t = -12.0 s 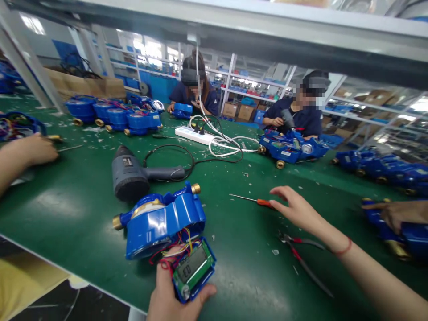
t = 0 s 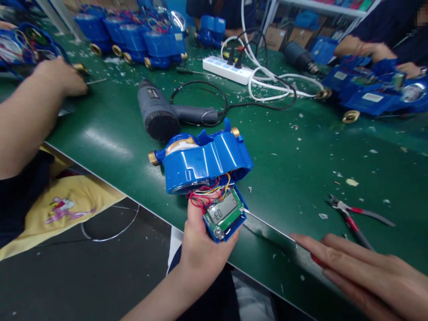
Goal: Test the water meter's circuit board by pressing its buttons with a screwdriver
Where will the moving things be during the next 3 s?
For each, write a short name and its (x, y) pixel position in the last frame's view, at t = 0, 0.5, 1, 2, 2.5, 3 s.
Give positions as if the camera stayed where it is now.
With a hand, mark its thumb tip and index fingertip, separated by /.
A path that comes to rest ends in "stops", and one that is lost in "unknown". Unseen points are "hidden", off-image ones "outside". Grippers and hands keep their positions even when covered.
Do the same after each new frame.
orange-handled screwdriver: hidden hidden (300, 227) (291, 231) (289, 232) hidden
left hand: (236, 215)/(219, 195) (235, 221)/(223, 199) (235, 219)/(222, 194) (236, 216)/(223, 190) (235, 220)/(208, 192) (236, 221)/(204, 193)

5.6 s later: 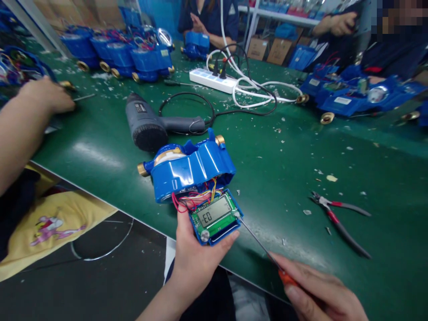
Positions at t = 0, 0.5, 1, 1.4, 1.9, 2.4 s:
orange-handled screwdriver: hidden (300, 217) (236, 204) (247, 198) (300, 161) (247, 200)
left hand: (234, 223)/(199, 199) (236, 223)/(204, 202) (235, 221)/(210, 202) (239, 221)/(214, 198) (236, 226)/(203, 199) (237, 230)/(202, 199)

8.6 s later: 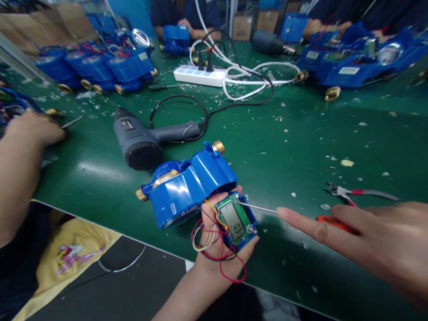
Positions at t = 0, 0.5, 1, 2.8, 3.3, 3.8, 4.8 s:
orange-handled screwdriver: hidden hidden (292, 230) hidden hidden (289, 238) hidden
left hand: (258, 239)/(225, 199) (259, 238)/(231, 203) (260, 238)/(233, 203) (257, 235)/(230, 200) (246, 225)/(222, 200) (252, 230)/(221, 200) (250, 229)/(221, 197)

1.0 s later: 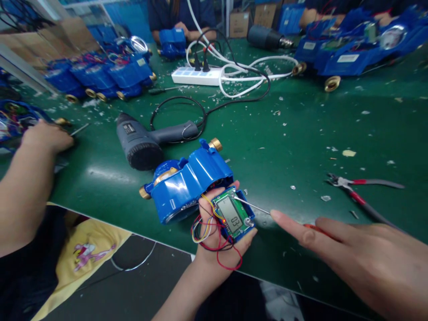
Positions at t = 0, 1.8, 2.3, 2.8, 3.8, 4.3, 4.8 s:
orange-handled screwdriver: (288, 220) hidden hidden (286, 229) hidden hidden hidden
left hand: (257, 230)/(229, 197) (254, 227)/(226, 194) (243, 218)/(219, 194) (250, 223)/(219, 195) (249, 222)/(218, 192) (258, 221)/(226, 194) (255, 219)/(225, 192)

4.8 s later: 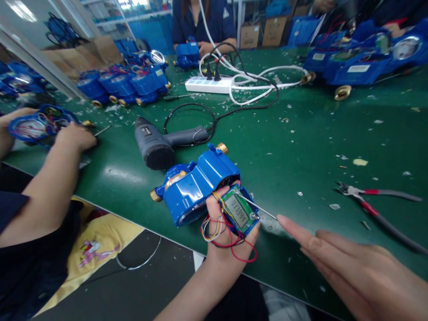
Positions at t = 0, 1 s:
left hand: (261, 221)/(232, 193) (262, 212)/(229, 194)

